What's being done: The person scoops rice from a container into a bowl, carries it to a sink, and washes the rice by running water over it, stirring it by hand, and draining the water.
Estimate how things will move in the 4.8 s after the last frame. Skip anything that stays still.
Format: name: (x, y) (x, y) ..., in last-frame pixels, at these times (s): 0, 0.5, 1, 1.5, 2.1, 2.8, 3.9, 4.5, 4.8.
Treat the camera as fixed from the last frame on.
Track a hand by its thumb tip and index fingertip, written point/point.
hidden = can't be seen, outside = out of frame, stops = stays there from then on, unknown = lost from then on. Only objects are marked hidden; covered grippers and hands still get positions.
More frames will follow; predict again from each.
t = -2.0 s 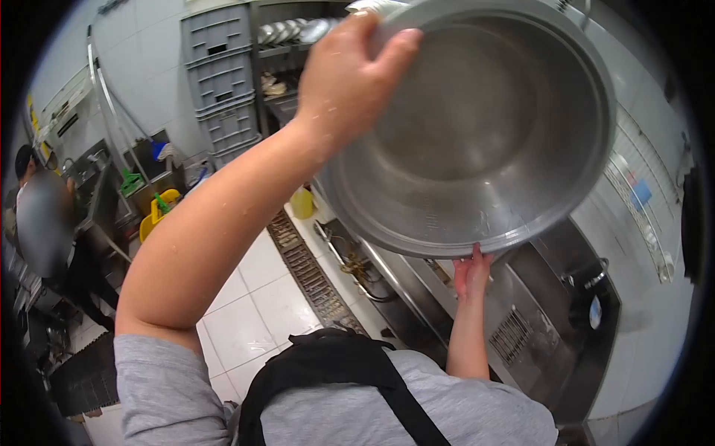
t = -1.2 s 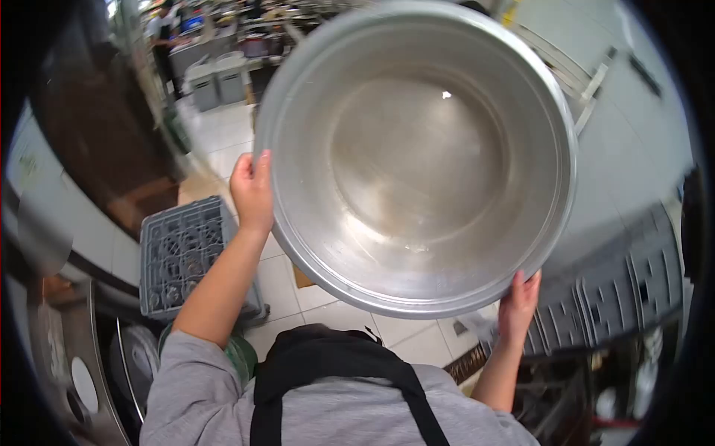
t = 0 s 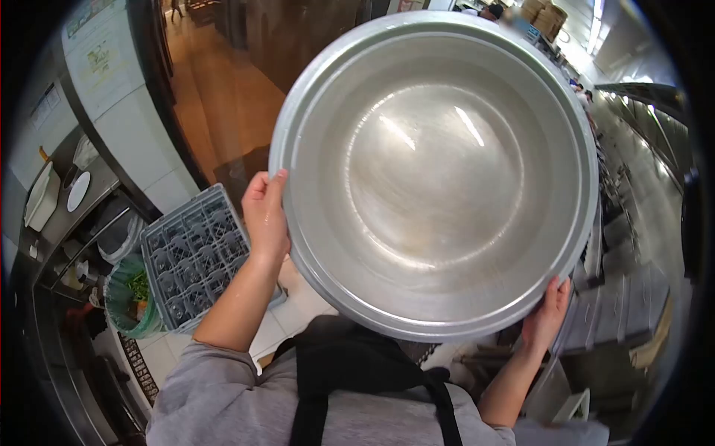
large metal rice pot: (433, 176) (536, 113) (532, 87) (514, 57) (471, 24) (439, 7) (387, 23) (360, 16) (353, 14)
left hand: (281, 168)/(284, 182) (469, 88)/(468, 96) (490, 70)/(490, 76) (482, 46)/(481, 51) (446, 20)/(447, 24) (421, 13)/(423, 15) (375, 18)/(373, 18) (354, 13)/(350, 13) (349, 13)/(347, 12)
right hand: (557, 275)/(555, 262) (611, 186)/(613, 194) (588, 124)/(591, 132) (561, 75)/(563, 78) (507, 27)/(508, 28) outside (401, 26)/(402, 28) (369, 17)/(368, 19) (368, 22)/(368, 23)

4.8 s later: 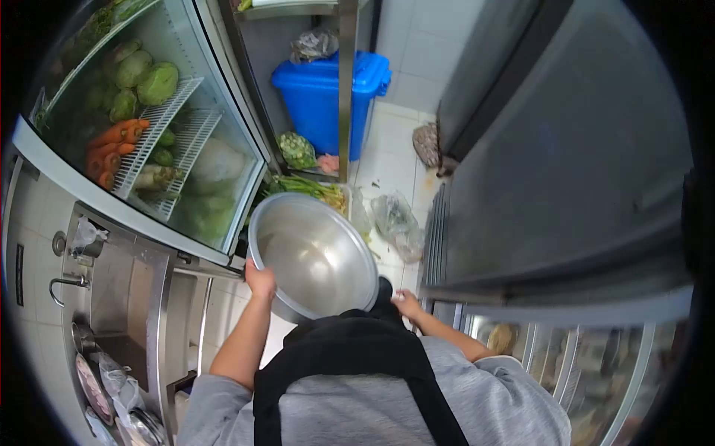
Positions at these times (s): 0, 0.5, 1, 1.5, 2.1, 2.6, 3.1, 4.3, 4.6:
large metal rice pot: (311, 259) (300, 216) (289, 169) (295, 158) (307, 170) (298, 180) (293, 197) (285, 238) (285, 254)
clear plastic bag of dried goods: (314, 45) (314, 45) (309, 48) (362, 42) outside outside outside outside hidden
blue plastic bin lid: (332, 74) (332, 74) (332, 74) (332, 74) (332, 74) (332, 74) (326, 57) (422, 61) (449, 79)
left hand: (266, 266)/(262, 253) (272, 231)/(259, 220) (278, 186)/(260, 179) (285, 179)/(266, 177) (287, 188)/(272, 188) (290, 200)/(278, 203) (288, 216)/(275, 225) (275, 259)/(266, 265) (277, 273)/(267, 282)
right hand: (390, 296)/(396, 287) (427, 153)/(428, 155) (331, 39)/(328, 35) (364, 19)/(362, 19) outside (392, 54)/(401, 57) (376, 45)/(371, 49) (488, 49)/(483, 54) (516, 61)/(512, 67)

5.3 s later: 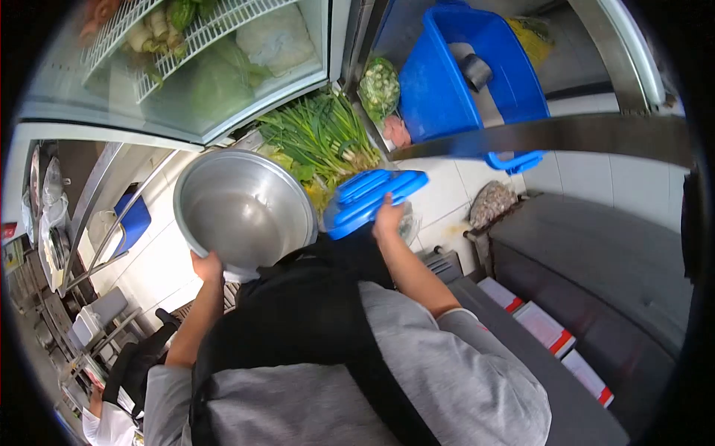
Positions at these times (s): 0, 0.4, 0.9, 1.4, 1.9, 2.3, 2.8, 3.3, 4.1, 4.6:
large metal rice pot: (245, 213) (257, 214) (270, 199) (328, 159) (332, 150) stops
blue plastic bin lid: (372, 200) (358, 149) (340, 136) hidden hidden hidden hidden hidden hidden hidden
metal scoop cup: (475, 71) (475, 71) (475, 71) (475, 71) (468, 63) (487, 72) (511, 85) (459, 57) (482, 84) (490, 93)
left hand: (212, 249)/(201, 242) (228, 273)/(213, 263) (237, 270)/(224, 259) (271, 203)/(264, 187) (278, 192)/(269, 178) (280, 192)/(271, 177) (282, 193)/(269, 179) (280, 197)/(275, 184) (280, 201)/(273, 192) (280, 202)/(274, 192)
right hand: (389, 189)/(394, 186) (363, 128)/(373, 128) (347, 188)/(351, 192) (514, 216)/(516, 219) (463, 74)/(474, 49) (456, 97)/(453, 95) (520, 88)/(511, 84) (469, 80)/(489, 41) (459, 92)/(457, 91) (500, 91)/(490, 92)

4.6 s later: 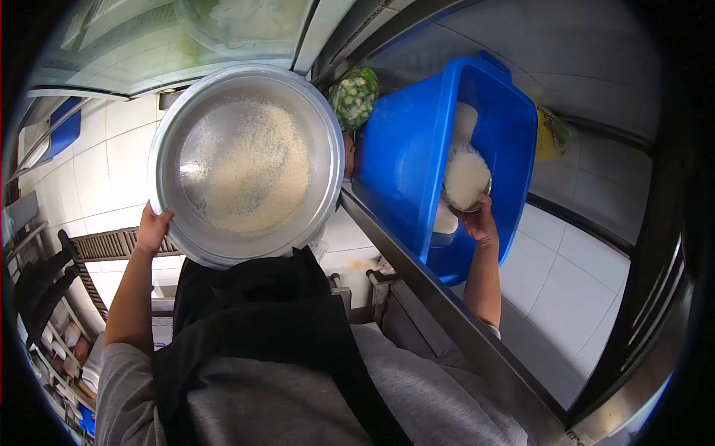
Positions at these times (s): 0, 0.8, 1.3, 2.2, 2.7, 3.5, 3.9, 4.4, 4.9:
metal scoop cup: (466, 182) (441, 205) (472, 190) (502, 176) (486, 186) (446, 203) (487, 179) (485, 148) (483, 130)
right hand: (479, 190)/(467, 181) (523, 248)/(535, 201) (439, 154)/(460, 138) (519, 194)/(507, 177) (511, 236)/(552, 206) (441, 192)/(435, 183) (503, 195)/(490, 180) (464, 202)/(531, 174) (465, 137)/(492, 130)

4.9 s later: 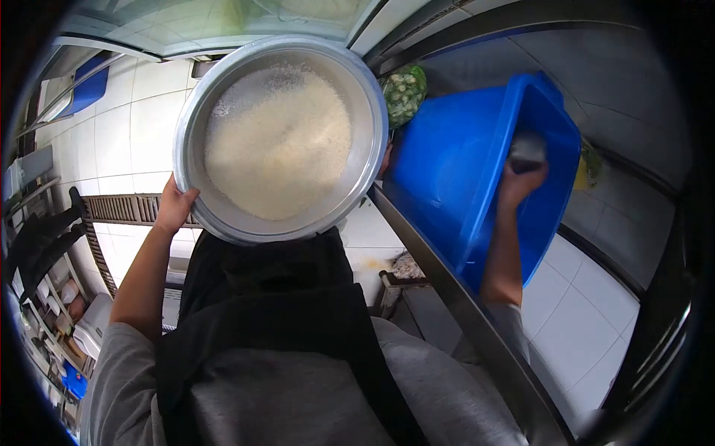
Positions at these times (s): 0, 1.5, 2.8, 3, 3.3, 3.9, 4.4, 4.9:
large metal rice pot: (280, 139) (283, 140) (280, 141) (279, 140) (269, 139) (170, 181) (75, 199) hidden
metal scoop cup: (527, 151) (566, 197) (503, 175) (503, 175) (503, 175) hidden hidden hidden
left hand: (195, 188)/(194, 166) (196, 185)/(195, 164) (198, 185)/(197, 164) (198, 185)/(196, 164) (187, 188)/(181, 166) (137, 239)/(133, 231) (86, 253)/(88, 250) unknown
right hand: (512, 155)/(539, 153) (550, 245)/(589, 239) (321, 210)/(336, 193) (359, 147)/(385, 137) (363, 152)/(371, 147) (259, 153)/(267, 140) (79, 138)/(81, 125) unknown

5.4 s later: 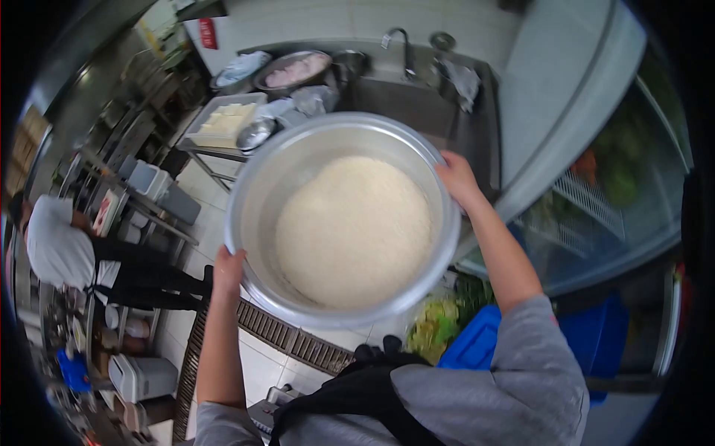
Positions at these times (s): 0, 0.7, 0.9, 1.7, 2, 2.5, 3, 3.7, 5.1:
large metal rice pot: (343, 220) (201, 227) (172, 209) (129, 152) (127, 139) (142, 111) (158, 93) (183, 62) (244, 17)
left hand: (241, 250)/(240, 244) (150, 282)/(150, 277) (127, 264)/(128, 260) (101, 193)/(102, 194) (101, 171)/(102, 172) (115, 130)/(116, 131) (137, 113)/(138, 114) (165, 71)/(166, 71) (230, 20)/(231, 21)
right hand: (435, 165)/(432, 158) (257, 168)/(264, 159) (220, 157)/(227, 150) (150, 119)/(154, 116) (149, 111)/(154, 110) (166, 95)/(170, 95) (177, 75)/(181, 74) (202, 53)/(206, 52) (255, 14)/(258, 15)

